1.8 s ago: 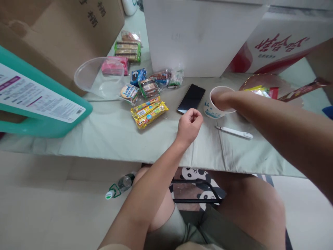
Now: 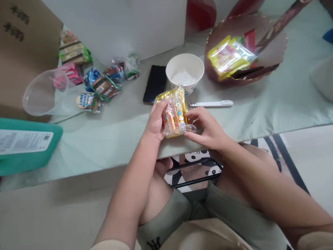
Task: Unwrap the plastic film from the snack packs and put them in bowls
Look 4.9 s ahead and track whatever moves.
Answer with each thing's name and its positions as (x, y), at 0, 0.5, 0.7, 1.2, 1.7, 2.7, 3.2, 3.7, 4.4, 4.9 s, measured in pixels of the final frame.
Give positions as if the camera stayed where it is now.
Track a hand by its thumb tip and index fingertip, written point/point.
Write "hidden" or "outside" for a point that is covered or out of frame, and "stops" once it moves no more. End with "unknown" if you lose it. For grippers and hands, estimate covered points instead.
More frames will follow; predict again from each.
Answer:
yellow snack bar packs: (173, 112) (172, 110) (162, 106) (175, 108) (149, 103) (173, 113) (176, 113) (177, 114) (181, 115) (181, 114)
clear plastic film: (174, 114) (173, 112) (163, 108) (176, 108) (155, 108) (176, 114) (181, 113) stops
white pen-shaped knife: (211, 104) (209, 105) (206, 109) (184, 116) (184, 119) hidden hidden hidden (215, 97) (215, 97)
right hand: (185, 133)/(186, 120) (210, 109)/(207, 104) (207, 112)/(204, 110) (182, 118)/(182, 123) (184, 122)/(183, 123) (201, 118)/(197, 120) (209, 112)/(205, 113) (205, 123)/(197, 102) (203, 115)/(195, 108) (209, 107)/(207, 97)

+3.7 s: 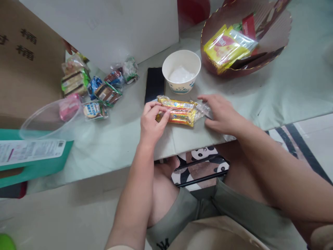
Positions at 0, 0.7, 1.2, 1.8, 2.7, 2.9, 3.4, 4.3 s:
yellow snack bar packs: (177, 112) (181, 113) (181, 112) (183, 111) (185, 110) (187, 109) (189, 110) (189, 106)
clear plastic film: (183, 111) (182, 112) (180, 111) (182, 111) (185, 110) (186, 109) (185, 110) (190, 107)
left hand: (169, 112)/(168, 113) (169, 109)/(165, 113) (139, 99)/(144, 105) (143, 103)/(144, 107) (148, 103)/(148, 107) (149, 101)/(145, 103) (154, 105)/(151, 106) (161, 114)/(162, 117)
right hand: (207, 118)/(197, 98) (204, 111)/(195, 104) (209, 102)/(206, 91) (215, 94)/(211, 92) (217, 94)/(218, 87) (224, 92)/(222, 85) (216, 96)/(211, 96) (228, 96)/(213, 98)

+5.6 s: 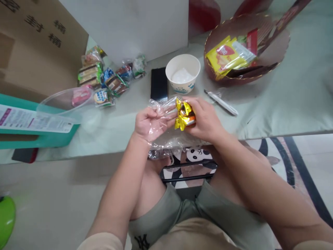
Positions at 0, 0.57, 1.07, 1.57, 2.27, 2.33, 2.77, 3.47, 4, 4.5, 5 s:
yellow snack bar packs: (185, 115) (207, 101) (267, 64) (280, 30) (252, 37) (251, 38) (247, 37) (253, 42) stops
clear plastic film: (164, 125) (180, 109) (171, 101) (167, 97) (168, 98) (168, 98) (165, 100) (161, 121) (175, 109) (180, 106) (169, 103)
left hand: (159, 115)/(161, 116) (156, 101)/(156, 115) (139, 87)/(146, 93) (142, 92)/(150, 95) (143, 92)/(147, 102) (144, 92)/(147, 102) (141, 94)/(143, 107) (123, 102)/(140, 111) (148, 100)/(146, 104) (159, 113)/(161, 114) (145, 101)/(147, 107)
right hand: (184, 126)/(180, 101) (213, 99)/(196, 88) (278, 41)/(260, 43) (259, 26)/outside (261, 23)/(270, 16) (247, 32)/(257, 17) (262, 45)/(257, 42) (179, 111)/(186, 84) (214, 79)/(217, 85) (227, 79)/(233, 76) (192, 103)/(199, 92)

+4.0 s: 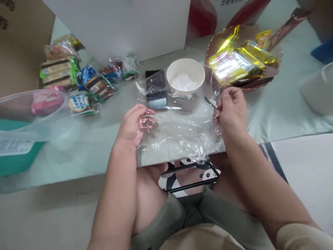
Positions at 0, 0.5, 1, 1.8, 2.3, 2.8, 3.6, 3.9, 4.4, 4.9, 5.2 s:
clear plastic film: (180, 118) (186, 115) (174, 112) (182, 117) (179, 123) (182, 127) (176, 124) (174, 123) (176, 122) (171, 122) (167, 123)
left hand: (148, 108)/(144, 113) (165, 125)/(164, 125) (148, 112)/(148, 118) (128, 112)/(141, 130) (137, 123)/(148, 125) (124, 111)/(144, 123) (136, 103)/(141, 113) (125, 99)/(137, 113) (122, 98)/(132, 115) (131, 101)/(135, 110) (127, 99)/(134, 111)
right hand: (222, 87)/(223, 93) (234, 88)/(239, 85) (199, 112)/(205, 100) (228, 99)/(225, 94) (231, 107)/(227, 107) (230, 111)/(230, 102) (208, 106)/(210, 104) (210, 105)/(208, 102) (220, 101)/(211, 102) (204, 110)/(206, 104) (198, 117)/(198, 111)

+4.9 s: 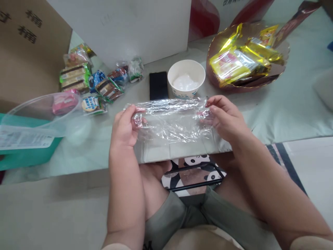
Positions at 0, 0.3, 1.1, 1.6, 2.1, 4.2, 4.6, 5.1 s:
clear plastic film: (172, 121) (168, 122) (167, 130) (173, 140) (186, 111) (194, 131) (194, 140) (183, 129)
left hand: (135, 102)/(139, 110) (132, 100)/(137, 111) (140, 116)/(138, 105) (165, 131)/(164, 114) (185, 114)/(182, 107) (184, 128)/(184, 112) (182, 128)/(181, 129) (173, 117)/(168, 118)
right hand: (204, 110)/(206, 104) (199, 116)/(199, 111) (205, 110)/(206, 102) (176, 142)/(175, 129) (186, 114)/(195, 116) unknown

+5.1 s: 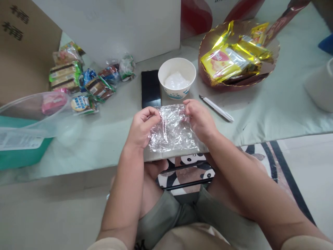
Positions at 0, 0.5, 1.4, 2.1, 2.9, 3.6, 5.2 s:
clear plastic film: (173, 129) (174, 127) (169, 117) (171, 118) (177, 118) (163, 115) hidden
left hand: (163, 117)/(158, 118) (171, 118)/(158, 102) (165, 113)/(159, 103) (163, 115)/(163, 115) (176, 125)/(171, 121) (162, 112)/(160, 112) (180, 54)/(186, 53)
right hand: (186, 104)/(186, 111) (174, 118)/(179, 101) (176, 115)/(180, 94) (179, 119)/(177, 116) (183, 115)/(184, 113) (174, 115)/(167, 115) (180, 96)/(178, 102)

